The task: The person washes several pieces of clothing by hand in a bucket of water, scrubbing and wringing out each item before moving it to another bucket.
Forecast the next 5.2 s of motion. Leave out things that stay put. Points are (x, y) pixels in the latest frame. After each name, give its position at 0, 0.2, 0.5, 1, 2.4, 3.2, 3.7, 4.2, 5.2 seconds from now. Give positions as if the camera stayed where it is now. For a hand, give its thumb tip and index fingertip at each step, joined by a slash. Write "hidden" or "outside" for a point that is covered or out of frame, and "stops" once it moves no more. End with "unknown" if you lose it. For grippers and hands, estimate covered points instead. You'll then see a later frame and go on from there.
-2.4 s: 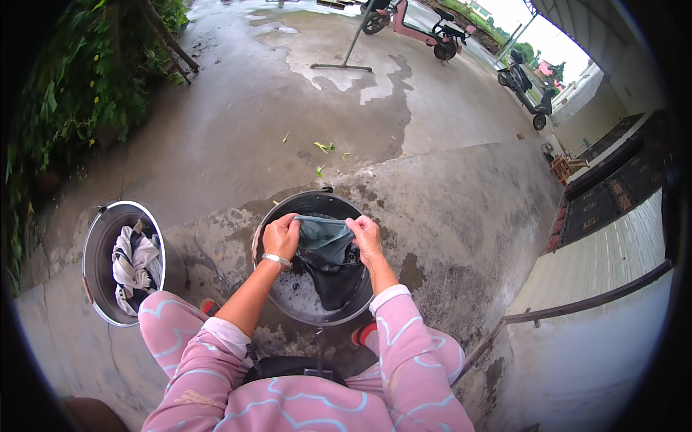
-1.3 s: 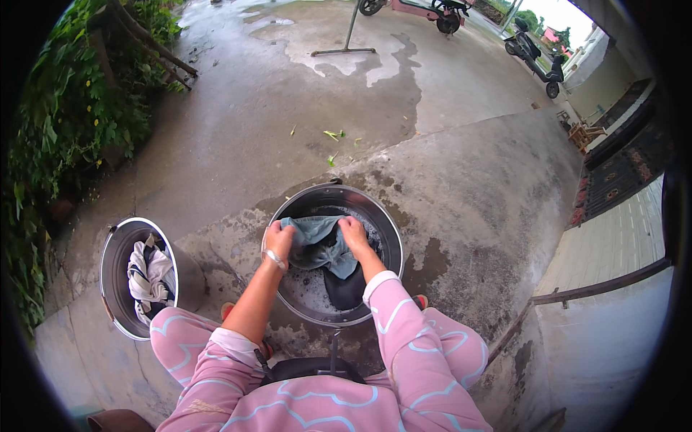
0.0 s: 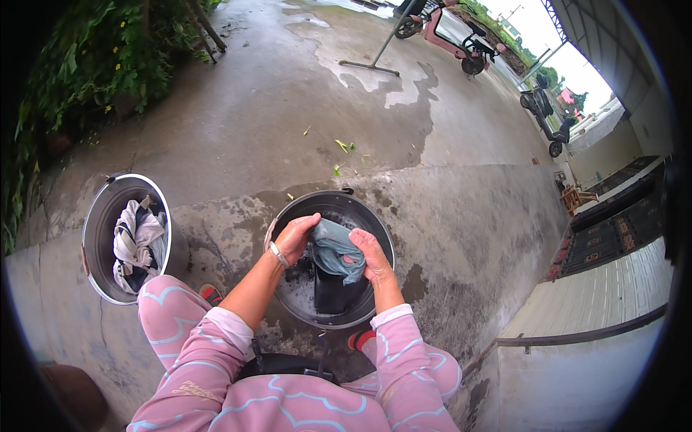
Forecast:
grey-blue cloth: (336, 249) (336, 247) (326, 245) (305, 233) (310, 253) (317, 248) (348, 224) (342, 265) (357, 267)
left hand: (320, 216)/(327, 223) (321, 211)/(327, 221) (308, 211)/(317, 220) (301, 219)/(319, 232) (307, 226)/(320, 238) (310, 242)/(299, 228) (336, 251)/(329, 222) (333, 244)/(347, 256) (372, 265)/(373, 264)
right hand: (353, 234)/(350, 237) (354, 236)/(353, 234) (341, 239)/(341, 231) (301, 244)/(302, 245) (306, 252)/(307, 250) (332, 260)/(335, 252) (357, 219)/(359, 218) (348, 266)/(353, 255) (368, 240)/(344, 238)

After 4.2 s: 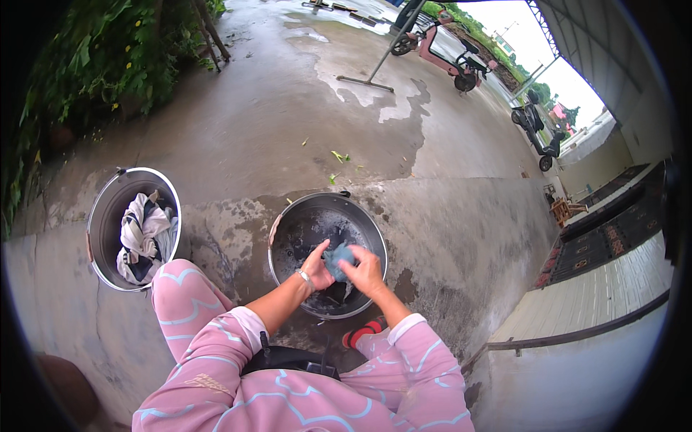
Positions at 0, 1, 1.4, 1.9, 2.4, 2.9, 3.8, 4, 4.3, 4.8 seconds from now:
grey-blue cloth: (338, 260) (349, 263) (344, 265) (343, 261) (328, 234) (153, 197) hidden hidden hidden hidden
black garment: (330, 289) (330, 289) (330, 289) (330, 289) (330, 289) (326, 273) (379, 244) (377, 246) (345, 258) (338, 273)
left hand: (331, 242)/(343, 253) (367, 259)/(368, 259) (361, 267)/(358, 268) (356, 278)/(338, 271) (324, 252)/(312, 238) (154, 211)/(142, 201) (316, 265)/(306, 230) (308, 235)/(303, 230) (301, 217)/(310, 208) (308, 234)/(300, 234)
right hand: (345, 260)/(350, 251) (363, 236)/(342, 235) (337, 239)/(333, 238) (341, 243)/(336, 246) (348, 234)/(343, 238) (333, 248)/(343, 246) (406, 178)/(402, 185) (396, 186)/(392, 193) (359, 221)/(363, 222) (371, 238)/(376, 233)

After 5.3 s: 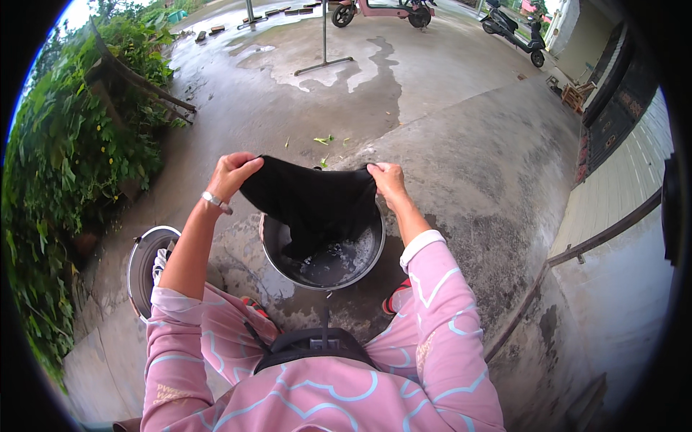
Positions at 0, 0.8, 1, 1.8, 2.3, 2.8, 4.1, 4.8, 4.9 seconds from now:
black garment: (314, 201) (357, 229) (352, 226) (308, 216) (268, 222) (256, 222) (291, 241) (288, 210) (294, 216)
left hand: (260, 163)/(259, 169) (331, 301)/(342, 285) (333, 285)/(339, 273) (278, 186)/(284, 187) (230, 184)/(246, 179) (210, 185)/(231, 176) (268, 215)/(269, 211) (251, 216)/(252, 198) (277, 246)/(283, 206)
right hand: (368, 169)/(370, 172) (406, 179)/(406, 180) (397, 180)/(400, 184) (355, 213)/(365, 214) (320, 253)/(314, 249) (311, 223)/(309, 223) (312, 216)/(309, 206) (314, 163)/(315, 164) (291, 170)/(293, 167)

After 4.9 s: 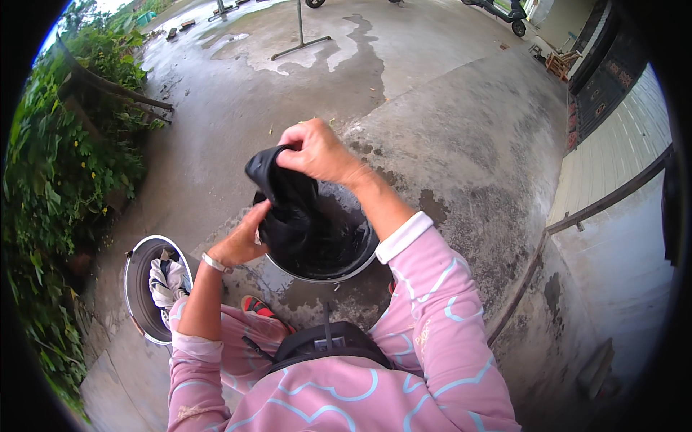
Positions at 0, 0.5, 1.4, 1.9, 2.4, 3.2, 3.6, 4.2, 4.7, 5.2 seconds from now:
black garment: (292, 211) (284, 218) (312, 211) (293, 218) (301, 216) (311, 227) (278, 247) (266, 241) (265, 242) (255, 240)
left hand: (276, 244)/(277, 200) (241, 191)/(261, 188) (244, 189)/(258, 194) (221, 182)/(236, 182) (242, 187)/(254, 187) (296, 185)/(302, 194) (256, 226)/(240, 238) (214, 219)/(220, 234) (212, 191)/(224, 200) (207, 195)/(220, 206)
right hand: (282, 161)/(284, 157) (316, 215)/(305, 204) (364, 137)/(356, 143) (352, 198)/(347, 184) (337, 158)/(334, 156) (316, 175)/(313, 173) (312, 203)/(303, 196) (335, 213)/(344, 214) (332, 227)/(338, 243) (298, 262)/(297, 250)

